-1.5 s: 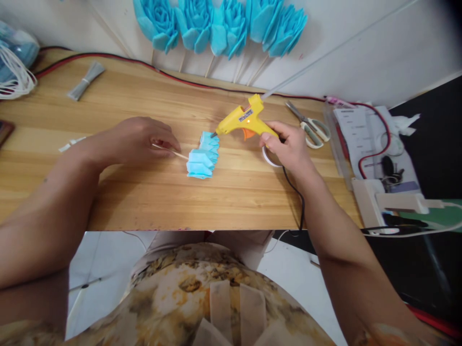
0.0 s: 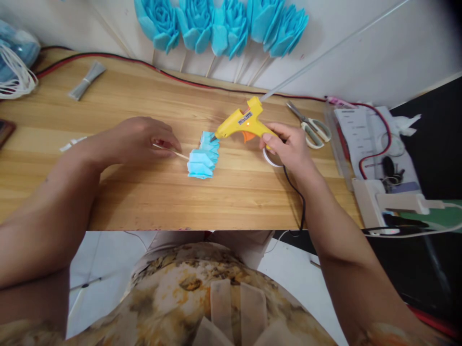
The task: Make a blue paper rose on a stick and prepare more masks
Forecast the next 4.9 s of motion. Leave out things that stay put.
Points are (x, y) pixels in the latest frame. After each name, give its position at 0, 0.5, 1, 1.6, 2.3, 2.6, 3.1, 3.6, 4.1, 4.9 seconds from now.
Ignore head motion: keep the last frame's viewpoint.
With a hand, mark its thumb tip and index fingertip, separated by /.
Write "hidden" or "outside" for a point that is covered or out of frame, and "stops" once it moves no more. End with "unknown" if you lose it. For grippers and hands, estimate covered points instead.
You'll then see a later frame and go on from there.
yellow hot glue gun: (246, 121) (246, 120) (245, 122) (245, 123) (250, 117) (244, 122) (244, 123) (253, 115) (243, 124) (261, 106)
right hand: (258, 134)/(255, 137) (259, 133)/(256, 137) (259, 133)/(256, 138) (256, 136)/(257, 140) (264, 131)/(259, 137) (257, 135)/(255, 140) (257, 135)/(256, 141) (269, 127)/(264, 136) (258, 136)/(255, 143) (276, 122)/(268, 129)

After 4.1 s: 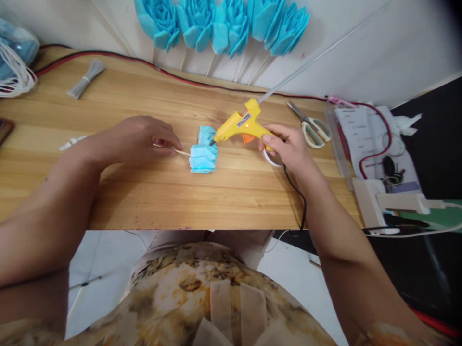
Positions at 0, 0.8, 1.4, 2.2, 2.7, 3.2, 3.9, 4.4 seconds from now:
yellow hot glue gun: (244, 123) (261, 105) (244, 124) (252, 111) (246, 119) (264, 98) (254, 112) (246, 120)
right hand: (259, 135)/(256, 142) (276, 121)/(269, 129) (258, 136)/(255, 140) (267, 126)/(262, 130) (259, 133)/(258, 135) (281, 113)/(274, 127) (266, 127)/(263, 127) (257, 134)/(253, 131)

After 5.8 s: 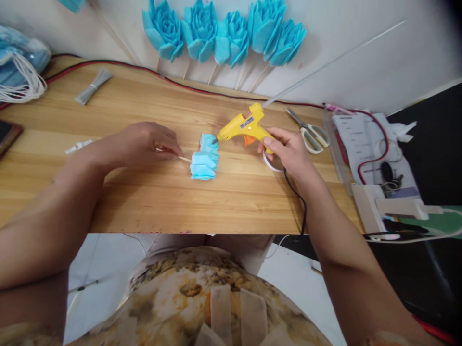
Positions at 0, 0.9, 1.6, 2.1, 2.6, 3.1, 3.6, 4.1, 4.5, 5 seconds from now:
yellow hot glue gun: (247, 126) (263, 109) (246, 126) (246, 126) (257, 116) (245, 128) (247, 126) (243, 131) (246, 126) (295, 92)
right hand: (259, 138)/(255, 138) (275, 126)/(270, 131) (257, 139)/(253, 140) (259, 138)/(255, 140) (270, 131)/(265, 137) (257, 141)/(252, 141) (260, 138)/(256, 140) (256, 143)/(254, 143) (260, 138)/(256, 141) (281, 116)/(277, 118)

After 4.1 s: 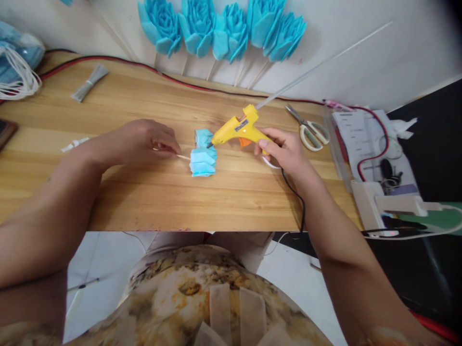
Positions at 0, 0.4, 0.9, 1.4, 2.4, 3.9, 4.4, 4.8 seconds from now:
yellow hot glue gun: (242, 128) (245, 123) (295, 88) (285, 93) (262, 114) (248, 125) (265, 109) (273, 106)
right hand: (256, 140)/(253, 140) (260, 135)/(256, 138) (281, 113)/(277, 115) (272, 128)/(277, 113) (266, 138)/(267, 130) (253, 143)/(250, 129) (265, 129)/(260, 131) (264, 137)/(258, 128)

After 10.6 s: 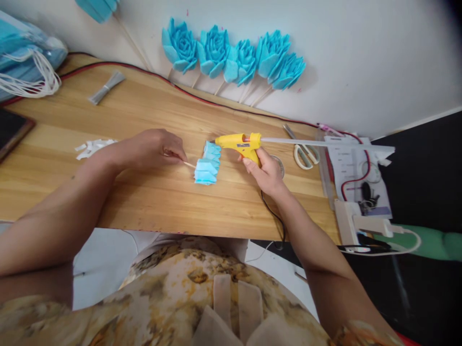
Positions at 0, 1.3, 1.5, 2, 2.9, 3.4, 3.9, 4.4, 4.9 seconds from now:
yellow hot glue gun: (243, 143) (244, 143) (246, 143) (249, 143) (252, 144) (249, 145) (260, 141) (264, 136) (260, 137)
right hand: (243, 158)/(241, 158) (243, 158)/(243, 158) (245, 158)/(244, 158) (247, 157)/(247, 158) (251, 158)/(251, 157) (249, 160)/(247, 156) (259, 155)/(255, 152) (263, 151)/(259, 148) (258, 151)/(254, 147)

